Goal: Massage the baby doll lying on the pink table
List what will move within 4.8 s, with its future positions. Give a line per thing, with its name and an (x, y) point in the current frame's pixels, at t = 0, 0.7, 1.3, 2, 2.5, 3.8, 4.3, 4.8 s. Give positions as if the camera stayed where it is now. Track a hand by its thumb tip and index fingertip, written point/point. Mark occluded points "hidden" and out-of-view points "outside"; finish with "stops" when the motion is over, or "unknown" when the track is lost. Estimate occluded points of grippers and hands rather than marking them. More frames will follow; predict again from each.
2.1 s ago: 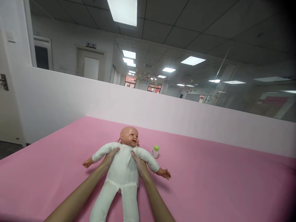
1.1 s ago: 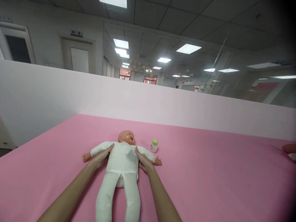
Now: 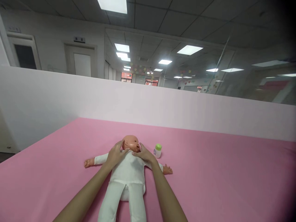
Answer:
left hand: (128, 147)/(123, 139) (128, 148)/(123, 139) (129, 149)/(126, 144) (139, 143)/(140, 142) (145, 139)/(152, 143) unknown
right hand: (132, 153)/(135, 143) (129, 150)/(130, 146) (128, 150)/(132, 149) (163, 140)/(159, 141) (161, 148)/(157, 148) unknown

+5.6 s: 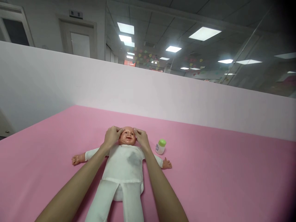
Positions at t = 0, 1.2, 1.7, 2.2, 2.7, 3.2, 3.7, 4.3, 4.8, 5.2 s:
baby doll in white onesie: (124, 169) (124, 169) (124, 169) (123, 169) (124, 168) (123, 167) (125, 163) (124, 162) (125, 163) (124, 166)
left hand: (125, 129)/(122, 137) (125, 128)/(118, 136) (124, 143)/(120, 139) (127, 144)/(121, 138) (126, 143)/(122, 138) (126, 139)/(124, 137) (120, 149)/(117, 142) (82, 164)/(83, 161) (87, 145)/(88, 144) (105, 145)/(106, 141)

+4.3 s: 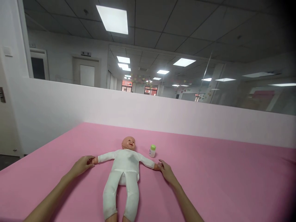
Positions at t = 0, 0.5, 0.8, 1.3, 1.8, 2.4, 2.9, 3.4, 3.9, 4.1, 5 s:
left hand: (96, 164)/(95, 163) (100, 150)/(99, 151) (113, 148)/(113, 146) (120, 154)/(120, 153) (99, 149)/(98, 151) (122, 160)/(124, 161) (97, 152)/(94, 154) (124, 159)/(125, 159) (100, 151)/(99, 151) (97, 152)/(96, 152) (102, 150)/(100, 151)

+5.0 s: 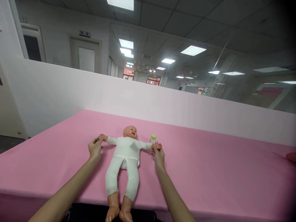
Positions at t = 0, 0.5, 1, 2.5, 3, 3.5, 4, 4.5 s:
left hand: (105, 137)/(103, 137) (116, 135)/(114, 134) (117, 140)/(116, 139) (99, 140)/(97, 142) (124, 151)/(126, 152) (102, 136)/(101, 134) (96, 142)/(95, 144) (104, 138)/(104, 135)
right hand: (154, 144)/(153, 146) (143, 144)/(143, 141) (143, 145)/(143, 143) (159, 146)/(157, 149) (133, 157)/(130, 156) (157, 143)/(156, 146) (157, 150)/(159, 156) (160, 146)/(160, 145)

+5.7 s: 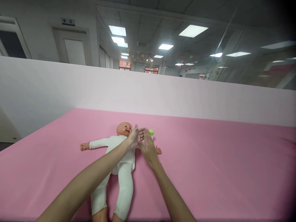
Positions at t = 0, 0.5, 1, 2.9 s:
left hand: (138, 123)/(147, 127) (118, 128)/(137, 130) unknown
right hand: (139, 140)/(143, 129) (112, 147)/(125, 127) (110, 144)/(118, 129) (154, 148)/(158, 149)

